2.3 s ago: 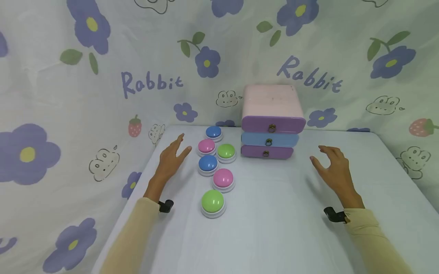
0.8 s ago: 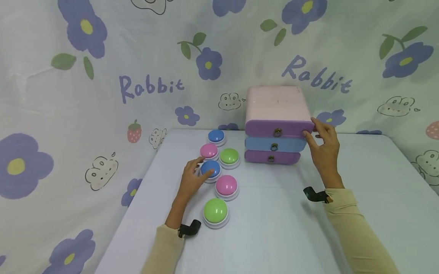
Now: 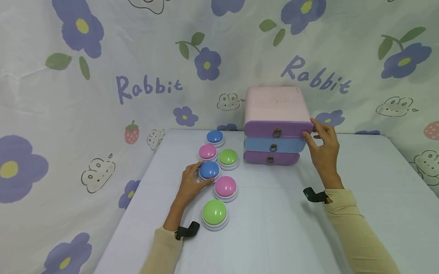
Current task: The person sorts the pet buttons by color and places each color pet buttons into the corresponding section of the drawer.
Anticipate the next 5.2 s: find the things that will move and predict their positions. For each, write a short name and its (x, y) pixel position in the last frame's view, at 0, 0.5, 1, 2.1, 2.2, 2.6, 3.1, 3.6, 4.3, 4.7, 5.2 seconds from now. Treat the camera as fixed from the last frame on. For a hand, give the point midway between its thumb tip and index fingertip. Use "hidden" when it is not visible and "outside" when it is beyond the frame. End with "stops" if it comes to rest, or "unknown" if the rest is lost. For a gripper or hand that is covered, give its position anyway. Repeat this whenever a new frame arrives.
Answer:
purple drawer: (279, 129) (279, 129) (279, 129) (280, 129) (280, 129) (280, 131) (281, 135) (280, 139) (281, 144) stops
left hand: (201, 172) (201, 172) (214, 157) (272, 138) (272, 137) (271, 140) (271, 145) (270, 150) (272, 163) (272, 166) (273, 169)

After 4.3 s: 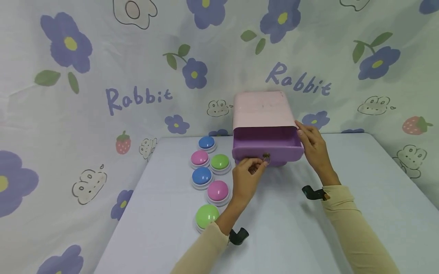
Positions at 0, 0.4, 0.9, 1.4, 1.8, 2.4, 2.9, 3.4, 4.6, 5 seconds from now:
green pet button: (207, 218) (207, 218) (207, 218) (207, 218) (207, 218) (207, 218) (205, 217) (204, 216) (222, 149) (236, 141)
left hand: (259, 164) (259, 167) (259, 170) (261, 174) (251, 179) (202, 203) (199, 217) (197, 219) (212, 152) (226, 142)

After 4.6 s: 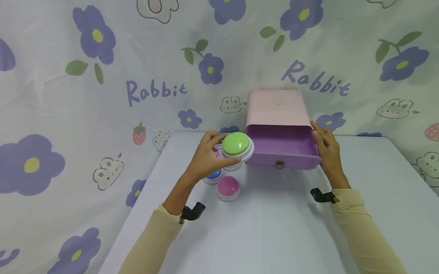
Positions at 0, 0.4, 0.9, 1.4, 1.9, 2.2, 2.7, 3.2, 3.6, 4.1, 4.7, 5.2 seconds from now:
green pet button: (237, 145) (250, 138) (260, 134) (266, 138) (268, 147) stops
green pet button: (232, 166) (232, 166) (232, 166) (232, 166) (232, 166) (232, 166) (232, 166) (232, 166) (232, 166) (231, 157) (231, 157) (232, 152)
left hand: (226, 147) (240, 139) (249, 135) (258, 136) (254, 131) (236, 135) (219, 150) (221, 153) (223, 155) (223, 157) (223, 160) (223, 154)

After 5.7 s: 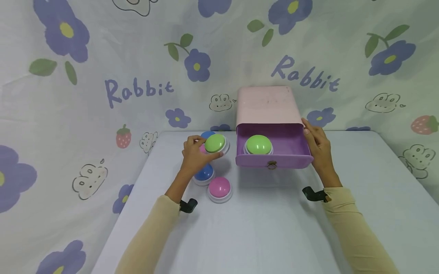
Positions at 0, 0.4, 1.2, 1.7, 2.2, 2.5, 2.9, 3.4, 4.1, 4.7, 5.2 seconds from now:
green pet button: (216, 145) (218, 135) (253, 130) (277, 132) (287, 135) (288, 146) stops
left hand: (207, 147) (209, 137) (244, 132) (270, 135) (283, 134) (284, 135) (272, 142) (247, 143) (230, 144) (255, 172) (261, 172)

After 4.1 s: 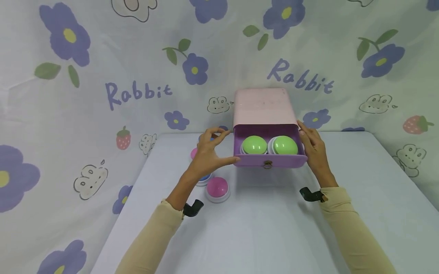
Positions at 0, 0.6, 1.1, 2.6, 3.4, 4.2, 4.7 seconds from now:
purple drawer: (270, 150) (270, 150) (270, 150) (267, 138) (266, 131) stops
green pet button: (254, 146) (254, 146) (254, 146) (252, 131) hidden hidden hidden
green pet button: (284, 146) (284, 146) (284, 146) (280, 130) hidden hidden hidden
left hand: (227, 145) (251, 172) (257, 172) (259, 147) (259, 136) (254, 149) (258, 151)

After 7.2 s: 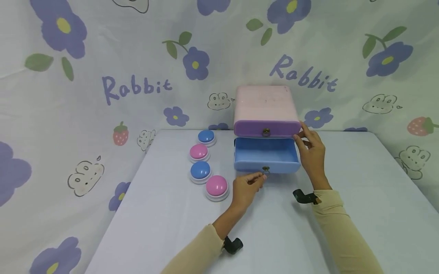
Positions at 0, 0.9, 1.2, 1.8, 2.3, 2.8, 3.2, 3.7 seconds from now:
pink pet button: (217, 187) (217, 187) (217, 187) (215, 187) (215, 188) (209, 170) (221, 158) (239, 151)
left hand: (259, 177) (241, 181) (212, 182) (206, 189) (207, 190) (200, 173) (211, 160) (230, 153)

